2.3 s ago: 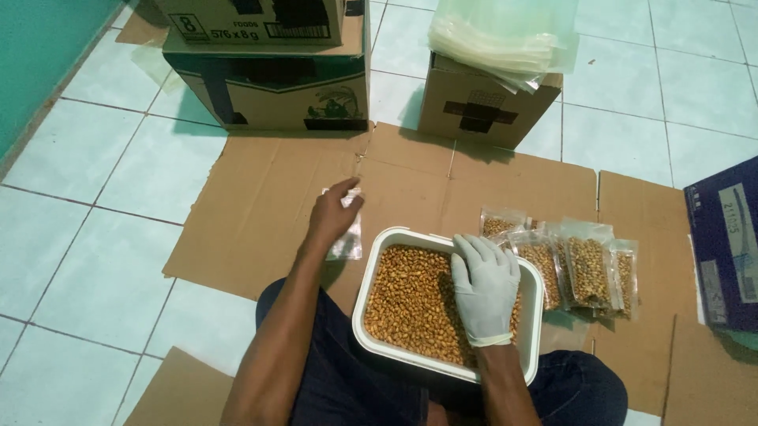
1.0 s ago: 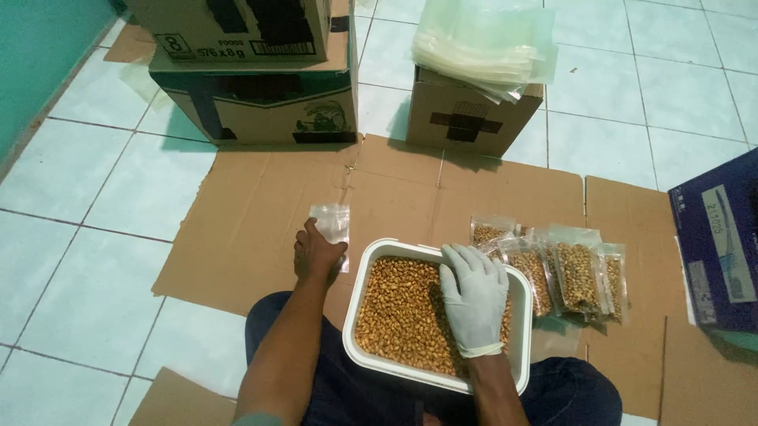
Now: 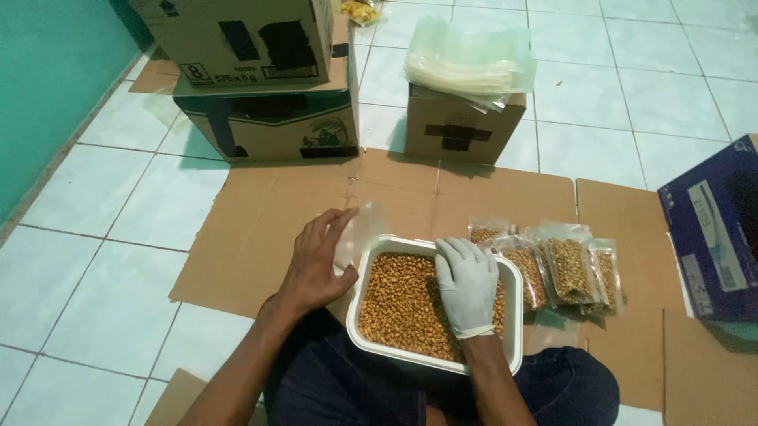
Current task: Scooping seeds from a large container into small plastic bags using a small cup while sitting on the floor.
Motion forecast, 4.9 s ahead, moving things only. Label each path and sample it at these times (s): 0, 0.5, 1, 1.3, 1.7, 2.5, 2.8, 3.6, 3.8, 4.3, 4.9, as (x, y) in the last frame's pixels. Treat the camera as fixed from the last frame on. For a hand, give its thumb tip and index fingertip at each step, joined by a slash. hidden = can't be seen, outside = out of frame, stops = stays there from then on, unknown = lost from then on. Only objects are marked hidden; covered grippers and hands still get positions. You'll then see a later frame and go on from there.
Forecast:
small clear plastic zip bag: (359, 237) (393, 273) (394, 281) (395, 281) (410, 289) (409, 282) (417, 280) (417, 284) (411, 287) (415, 277) (377, 274)
left hand: (350, 271)/(356, 209) (358, 294)/(389, 242) (348, 297)/(392, 250) (370, 323)/(397, 243) (415, 315)/(417, 237) (399, 309)/(407, 242) (393, 308)/(409, 247) (391, 306)/(414, 249) (390, 311)/(417, 249) (388, 306)/(405, 243) (357, 300)/(369, 251)
right hand: (435, 258)/(435, 243) (426, 268)/(419, 275) (418, 273)/(417, 285) (421, 271)/(418, 282) (417, 274)/(416, 284) (421, 275)/(417, 268) (412, 276)/(405, 277) (412, 290)/(395, 277) (415, 300)/(391, 285) (393, 304)/(391, 269) (401, 296)/(395, 263)

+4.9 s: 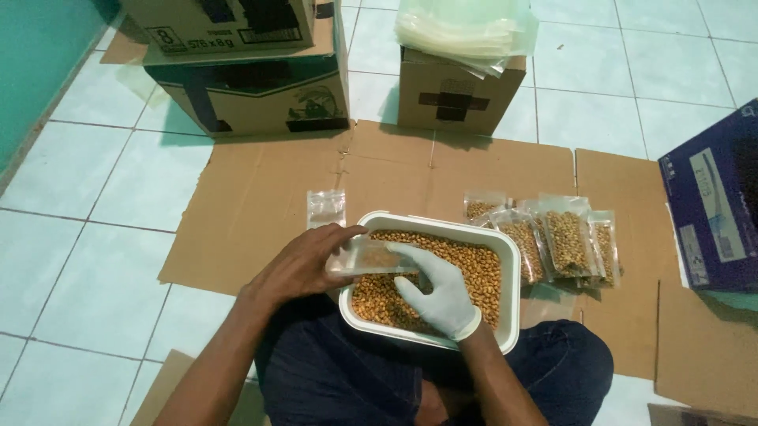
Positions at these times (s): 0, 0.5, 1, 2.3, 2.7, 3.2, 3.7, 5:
small clear plastic zip bag: (367, 257) (360, 256) (381, 266) (361, 257) (353, 254) stops
left hand: (351, 281)/(363, 230) (345, 287)/(348, 216) (393, 294)/(409, 222) (365, 278)/(372, 239) (367, 269)/(368, 231) (371, 259)/(362, 229) (360, 265)/(363, 228) (374, 255)/(363, 228)
right hand: (396, 277)/(389, 243) (399, 276)/(392, 240) (389, 290)/(382, 254) (411, 272)/(416, 255) (414, 275)/(419, 275) (408, 253)/(410, 250) (362, 247)/(365, 242) (401, 256)/(406, 252)

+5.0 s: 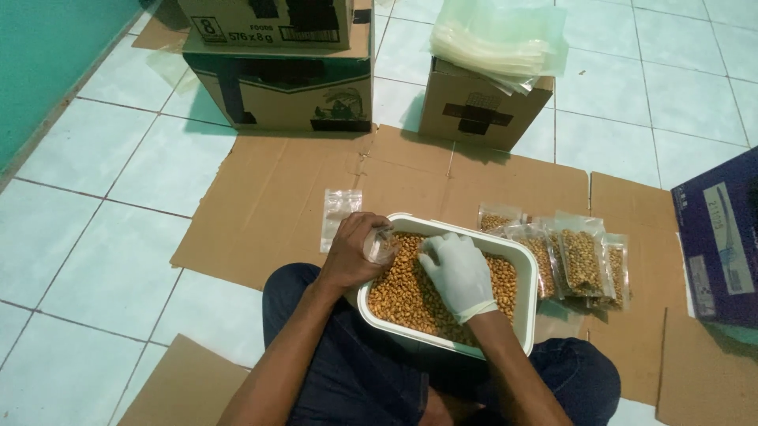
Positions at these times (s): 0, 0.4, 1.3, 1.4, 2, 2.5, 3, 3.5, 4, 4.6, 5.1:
left hand: (397, 254)/(388, 227) (388, 254)/(389, 227) (397, 256)/(388, 226) (396, 256)/(387, 227) (382, 262)/(388, 226) (394, 258)/(386, 228) (396, 253)/(387, 228) (396, 255)/(387, 227) (389, 259)/(387, 227) (397, 257)/(386, 229) (394, 254)/(387, 225)
right hand: (424, 257)/(428, 253) (388, 246)/(392, 238) (443, 268)/(448, 264) (445, 265)/(450, 263) (385, 242)/(386, 237) (454, 256)/(454, 250) (461, 273)/(463, 272) (419, 246)/(417, 240) (399, 245)/(400, 238) (456, 274)/(458, 267) (437, 254)/(440, 247)

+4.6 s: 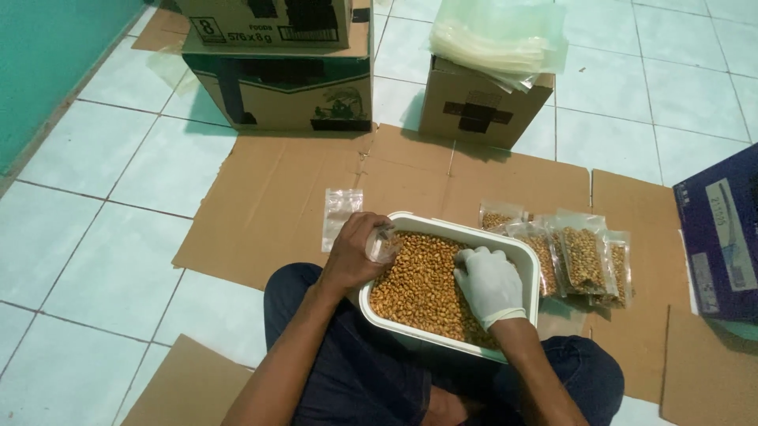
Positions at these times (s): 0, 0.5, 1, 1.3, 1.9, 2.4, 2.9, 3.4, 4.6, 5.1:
right hand: (459, 273)/(461, 266) (440, 253)/(442, 246) (391, 245)/(393, 237) (408, 243)/(410, 234) (449, 266)/(454, 261) (423, 244)/(421, 237) (390, 245)/(392, 236) (464, 261)/(468, 250) (402, 244)/(404, 239) (430, 247)/(432, 239)

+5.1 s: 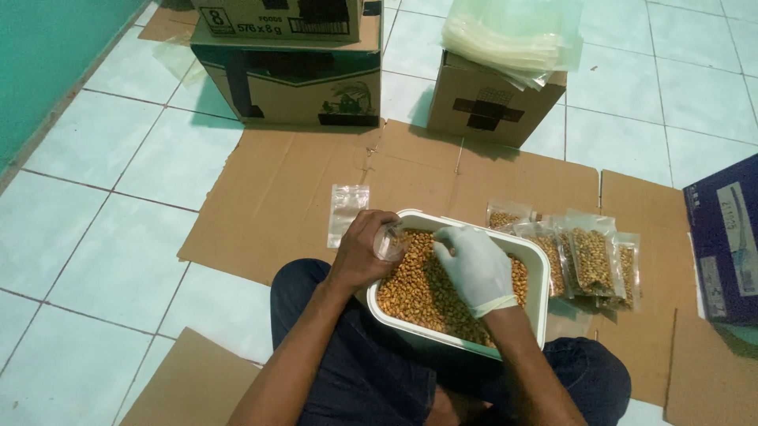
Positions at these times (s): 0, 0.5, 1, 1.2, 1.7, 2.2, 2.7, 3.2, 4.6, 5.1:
small clear plastic zip bag: (390, 241) (389, 242) (389, 242) (389, 243) (387, 243) (391, 242) (391, 242) (389, 241) (424, 242) (412, 248)
left hand: (407, 254)/(397, 223) (407, 254)/(397, 224) (406, 251)/(396, 224) (407, 254)/(398, 226) (399, 248)/(400, 221) (406, 253)/(397, 222) (404, 254)/(398, 224) (404, 249)/(397, 220) (446, 258)/(436, 219) (429, 256)/(424, 225)
right hand: (437, 246)/(439, 238) (487, 275)/(489, 264) (486, 271)/(486, 269) (482, 266)/(483, 262) (406, 247)/(402, 239) (425, 237)/(421, 229) (453, 262)/(457, 256) (447, 250)/(447, 243) (472, 251)/(472, 244) (460, 259)/(465, 257)

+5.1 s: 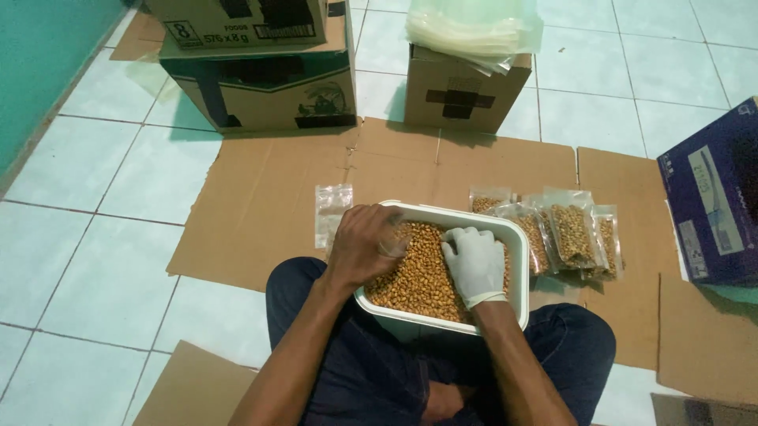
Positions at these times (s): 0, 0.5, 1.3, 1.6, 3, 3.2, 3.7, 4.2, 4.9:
left hand: (410, 243)/(403, 213) (402, 237)/(390, 212) (399, 238)/(387, 213) stops
right hand: (443, 244)/(449, 242) (444, 234)/(444, 226) (433, 243)/(438, 232) (430, 248)/(435, 242) (424, 252)/(431, 233) (425, 250)/(429, 243) (416, 233)/(414, 225) (403, 235)/(401, 228) (430, 250)/(433, 245)

